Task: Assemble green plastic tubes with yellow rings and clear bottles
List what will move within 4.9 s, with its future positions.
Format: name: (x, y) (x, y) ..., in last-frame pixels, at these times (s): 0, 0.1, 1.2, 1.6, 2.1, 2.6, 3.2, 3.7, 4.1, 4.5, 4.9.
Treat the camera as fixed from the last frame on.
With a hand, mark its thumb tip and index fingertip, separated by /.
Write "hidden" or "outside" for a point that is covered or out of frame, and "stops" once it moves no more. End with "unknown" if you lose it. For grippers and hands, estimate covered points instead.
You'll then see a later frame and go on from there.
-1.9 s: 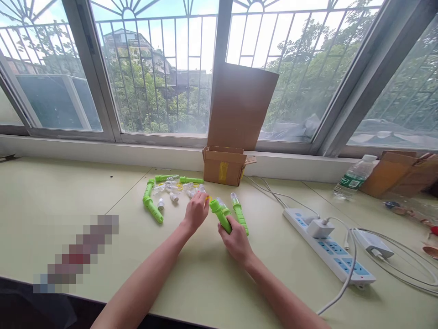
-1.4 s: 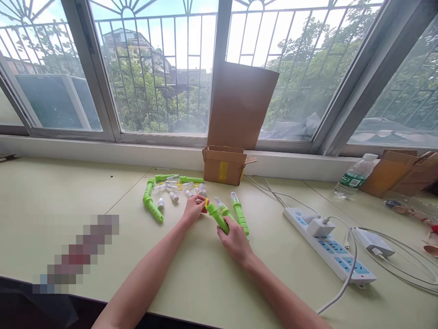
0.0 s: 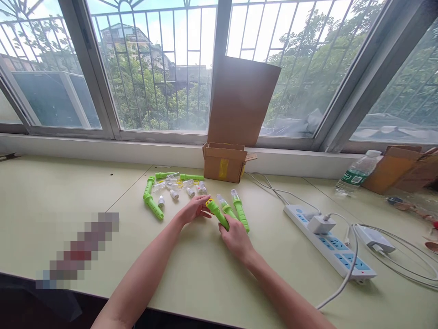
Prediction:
green plastic tube: (220, 217) (221, 218) (220, 223) (221, 223) stops
yellow ring: (209, 201) (210, 202) (207, 207) (207, 209) (208, 210) (211, 208) stops
left hand: (211, 197)/(214, 204) (215, 201)/(216, 205) (212, 212)/(213, 206) (212, 214)/(209, 209) (212, 217)/(208, 213) (214, 213)/(209, 212) stops
right hand: (223, 226)/(219, 225) (224, 226)/(220, 225) (219, 226)/(218, 214) (220, 229)/(215, 207) (223, 231)/(213, 208) (223, 228)/(215, 204) stops

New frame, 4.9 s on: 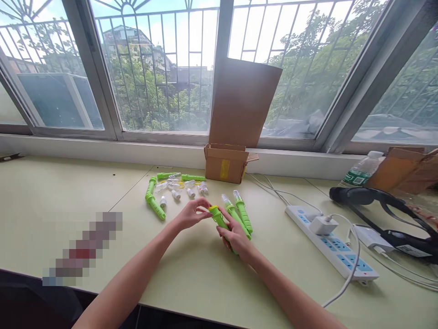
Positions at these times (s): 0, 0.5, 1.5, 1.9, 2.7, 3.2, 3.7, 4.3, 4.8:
right hand: (218, 227)/(218, 207) (218, 227)/(218, 208) (220, 223)/(217, 208) (217, 224)/(217, 211) (219, 220)/(218, 212) (219, 220)/(215, 214) (221, 218)/(213, 221) (216, 224)/(219, 224) (218, 221)/(216, 217)

